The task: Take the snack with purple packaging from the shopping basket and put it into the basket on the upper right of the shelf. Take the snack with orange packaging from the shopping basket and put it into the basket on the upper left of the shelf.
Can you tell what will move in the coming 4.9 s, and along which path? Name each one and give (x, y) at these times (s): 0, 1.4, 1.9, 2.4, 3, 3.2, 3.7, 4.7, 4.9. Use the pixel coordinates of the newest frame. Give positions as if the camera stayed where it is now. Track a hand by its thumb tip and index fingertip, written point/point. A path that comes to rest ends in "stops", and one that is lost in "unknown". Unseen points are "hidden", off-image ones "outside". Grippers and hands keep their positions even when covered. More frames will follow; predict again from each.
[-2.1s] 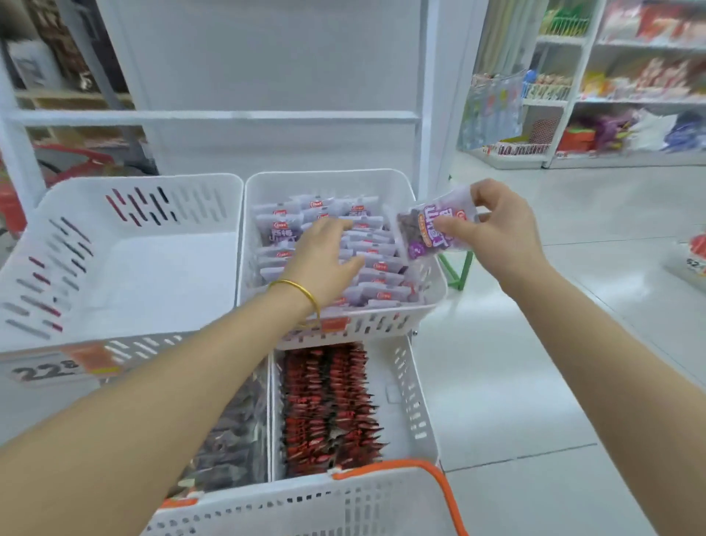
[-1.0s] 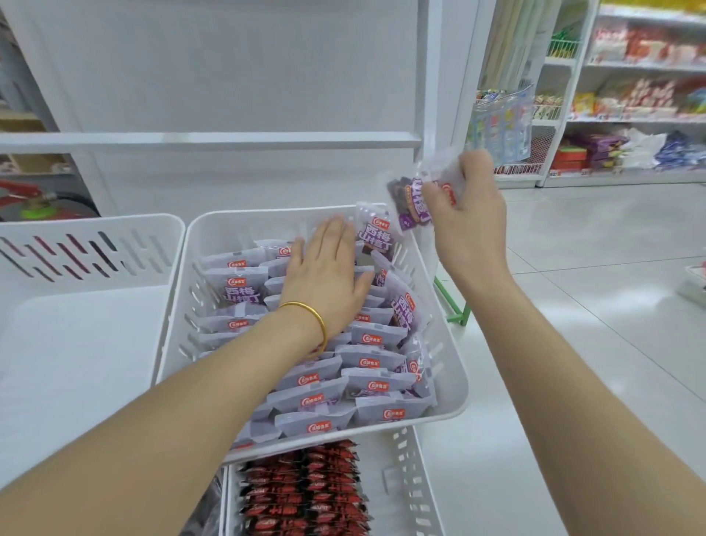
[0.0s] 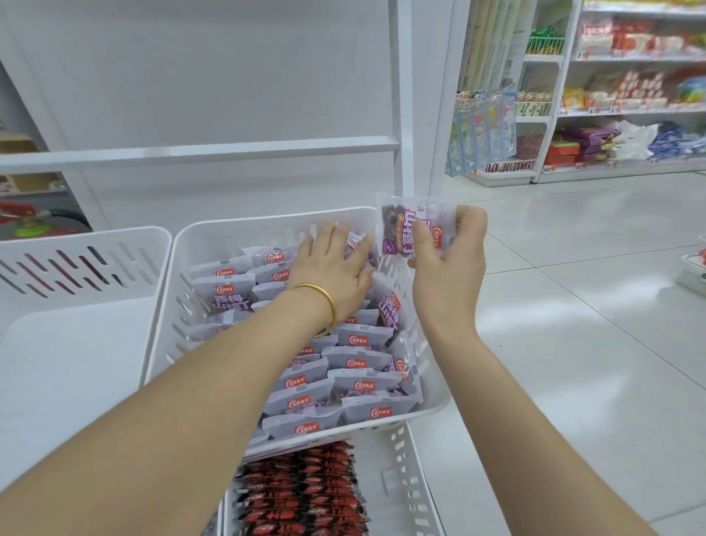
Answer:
purple snack packet: (415, 227) (372, 261) (367, 271) hidden hidden hidden hidden hidden hidden
left hand: (367, 260)/(368, 228) (350, 268)/(345, 247) (343, 270)/(339, 252) (333, 266)/(331, 239) (323, 269)/(325, 238) (324, 266)/(327, 235) outside outside outside
right hand: (424, 218)/(439, 219) (373, 256)/(381, 241) (381, 266)/(355, 253) (350, 270)/(353, 245) (344, 288)/(359, 259) (344, 282)/(354, 250) outside outside outside

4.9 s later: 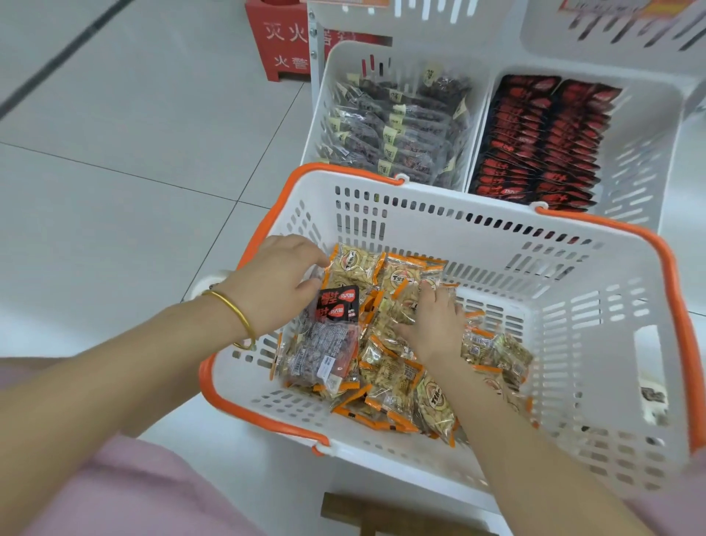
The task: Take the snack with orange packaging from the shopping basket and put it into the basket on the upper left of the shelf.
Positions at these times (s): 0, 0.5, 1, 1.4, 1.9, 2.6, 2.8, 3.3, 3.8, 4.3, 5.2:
orange-edged snack packet: (414, 296) (394, 243) (404, 208) (442, 149) (461, 124) outside outside outside hidden hidden hidden
orange-edged snack packet: hidden (363, 261) (390, 201) (406, 136) (379, 111) outside outside outside hidden hidden hidden
orange-edged snack packet: hidden hidden hidden hidden hidden hidden hidden hidden (384, 276) (384, 276) (475, 198)
left hand: (318, 270)/(333, 254) (364, 240)/(353, 245) (435, 161)/(434, 190) (420, 94)/(448, 120) (392, 103)/(391, 104) outside outside (333, 9)/outside (349, 146)/(343, 127) (359, 236)/(359, 213) (393, 185)/(372, 191)
right hand: (394, 320)/(426, 286) (382, 255)/(411, 241) (384, 234)/(393, 173) (445, 152)/(439, 119) (474, 77)/(487, 76) outside outside outside (417, 123)/(388, 118) (396, 271)/(424, 275) (484, 162)/(489, 177)

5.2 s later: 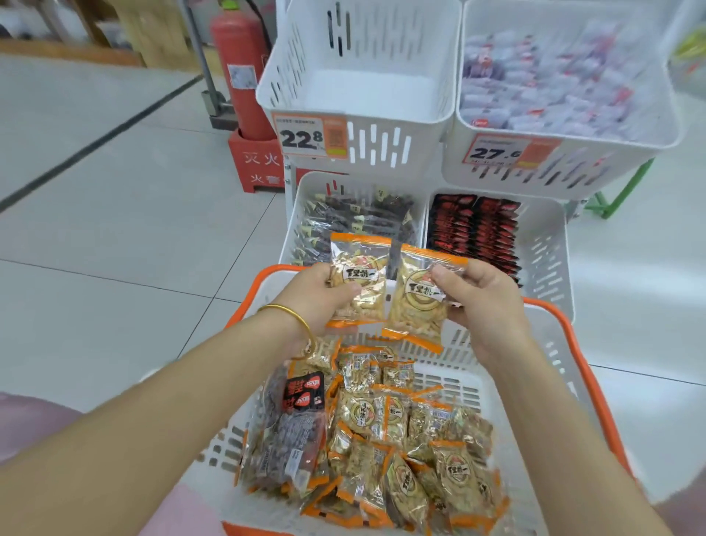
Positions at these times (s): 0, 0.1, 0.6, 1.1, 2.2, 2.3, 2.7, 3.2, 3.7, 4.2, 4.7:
orange-edged snack packet: (424, 296) (422, 286) (362, 191) (312, 79) (306, 96) stops
orange-edged snack packet: (359, 279) (365, 276) (353, 195) (311, 82) (310, 97) stops
orange-edged snack packet: hidden hidden hidden hidden (397, 366) (397, 366) (388, 362) (383, 361) (407, 365) (367, 341) (350, 338)
left hand: (361, 286)/(344, 292) (362, 273)/(360, 286) (371, 220)/(351, 178) (311, 144)/(260, 80) (361, 339)/(344, 283) (365, 336)/(350, 282) (369, 339)/(356, 289) (368, 344)/(355, 296) (372, 343)/(357, 298) (357, 320)/(352, 329) (342, 336)/(345, 328)
right hand: (427, 267)/(432, 279) (428, 255)/(435, 268) (362, 169)/(366, 157) (312, 74)/(316, 69) (412, 361)/(411, 358) (408, 371)/(420, 357) (390, 353)/(402, 344) (386, 355)/(389, 344) (411, 360)/(410, 356) (379, 361)/(375, 344) (406, 406)/(405, 393)

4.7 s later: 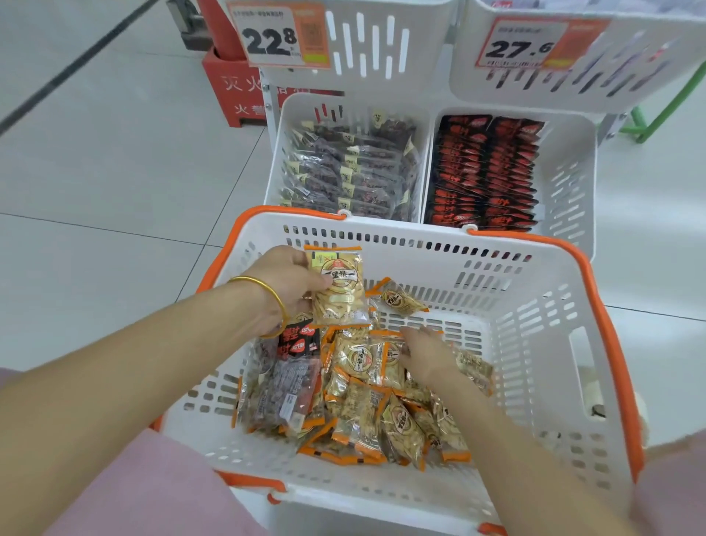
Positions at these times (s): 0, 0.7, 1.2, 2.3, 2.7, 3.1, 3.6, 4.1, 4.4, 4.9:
orange-edged snack packet: (336, 285) (353, 255) (374, 219) outside stops
orange-edged snack packet: (399, 356) (416, 267) (382, 220) outside stops
black and red snack packet: (299, 345) (299, 345) (299, 345) (299, 345) (299, 345) (299, 345) (350, 342) (378, 298) (379, 304) (393, 312)
black and red snack packet: (301, 330) (301, 330) (301, 330) (301, 330) (301, 330) (301, 330) (364, 306) (396, 278) (403, 281) (450, 332)
left hand: (329, 284)/(333, 275) (346, 243)/(343, 241) (383, 233)/(354, 181) (278, 32)/outside (244, 262)/(237, 197) (237, 278)/(239, 225) (271, 286)/(271, 235) (391, 309)/(370, 248) (380, 298)/(382, 275) (407, 311)/(401, 263)
right hand: (405, 351)/(404, 337) (422, 234)/(425, 231) (383, 173)/(396, 157) outside (306, 248)/(287, 234) (303, 336)/(320, 319) (368, 310)/(371, 311) (417, 267)/(409, 271) (418, 282)/(418, 230) (423, 293)/(454, 293)

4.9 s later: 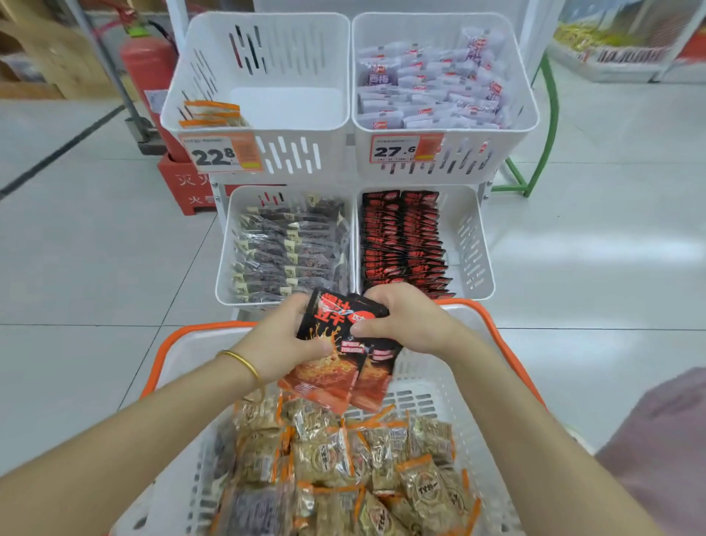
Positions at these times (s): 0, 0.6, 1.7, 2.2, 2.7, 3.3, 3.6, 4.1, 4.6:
black and red snack packet: (328, 351) (384, 246) (400, 278) (388, 277) (385, 277) (390, 275) hidden hidden hidden
black and red snack packet: (373, 359) (441, 250) (426, 279) (422, 279) (421, 279) (423, 272) hidden hidden hidden
orange-edged snack packet: (352, 366) (352, 366) (352, 366) (352, 366) (352, 366) (352, 366) (352, 366) (353, 377) (297, 405)
left hand: (338, 348)/(331, 310) (369, 246)/(359, 242) (400, 275)/(399, 270) (398, 275)/(397, 271) (374, 272)/(379, 278) (375, 274)/(374, 265) (270, 391)/(278, 381) (261, 402)/(268, 393) (248, 356)/(256, 348)
right hand: (348, 331)/(369, 327) (450, 247)/(445, 238) (436, 271)/(433, 269) (426, 280)/(424, 278) (425, 279)/(425, 280) (419, 260)/(413, 251) (353, 364)/(347, 364) (352, 378)/(361, 369) (296, 406)/(305, 405)

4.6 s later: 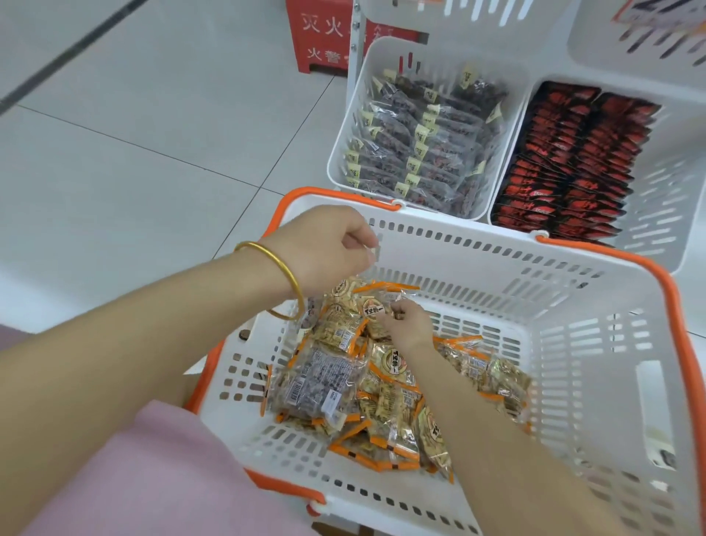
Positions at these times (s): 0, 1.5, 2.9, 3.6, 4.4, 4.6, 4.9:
orange-edged snack packet: (381, 309) (482, 159) outside stops
clear packets of dark snacks: (318, 385) (318, 385) (318, 385) (318, 385) (325, 347) (325, 339) (334, 322)
left hand: (374, 247)/(381, 241) (499, 111)/(473, 129) outside (329, 258)/(323, 200) (308, 241)/(299, 194) (312, 238)/(304, 189) (315, 243)/(309, 198)
right hand: (380, 310)/(388, 312) (494, 167)/(511, 170) outside (352, 311)/(343, 296) (328, 320)/(300, 278) (334, 319)/(312, 284) (357, 313)/(332, 288)

